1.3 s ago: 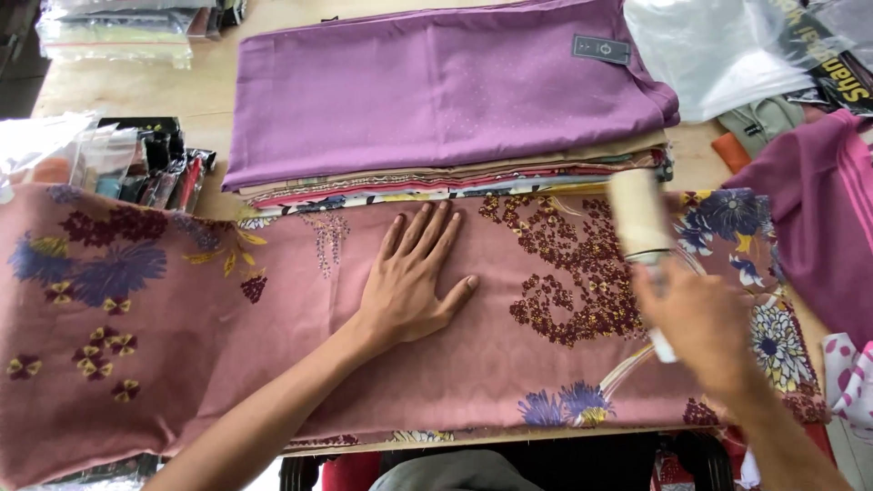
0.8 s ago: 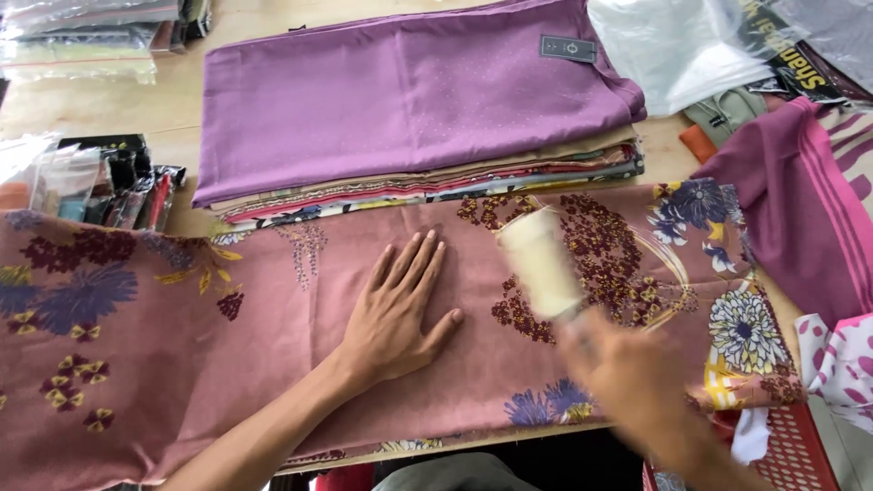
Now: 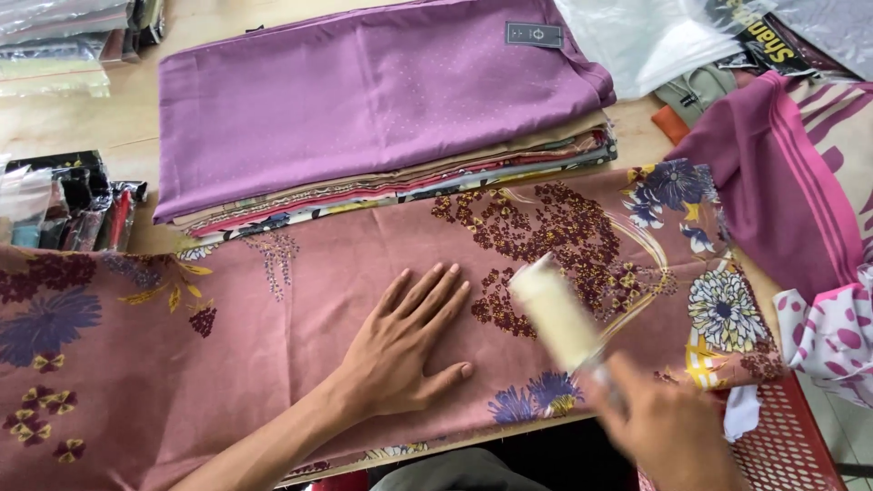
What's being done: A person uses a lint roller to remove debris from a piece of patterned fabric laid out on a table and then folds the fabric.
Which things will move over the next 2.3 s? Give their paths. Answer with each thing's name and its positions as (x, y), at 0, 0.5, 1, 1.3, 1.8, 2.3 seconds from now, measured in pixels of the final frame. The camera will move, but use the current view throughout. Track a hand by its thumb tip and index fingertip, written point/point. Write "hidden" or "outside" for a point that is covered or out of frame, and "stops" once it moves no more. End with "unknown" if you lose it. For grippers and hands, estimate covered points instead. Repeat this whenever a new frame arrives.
lint roller with white handle: (565, 331) (726, 286) (763, 336) (753, 249) (631, 50) (648, 36)
left hand: (474, 368)/(470, 281) (483, 384)/(485, 294) (484, 389)/(496, 302) (512, 365)/(520, 284) (649, 226)/(648, 172) (681, 185)/(692, 180)
right hand: (596, 380)/(623, 379) (722, 340)/(747, 358) (756, 385)/(781, 399) (756, 284)/(757, 305) (671, 54)/(682, 69) (697, 231)/(762, 156)

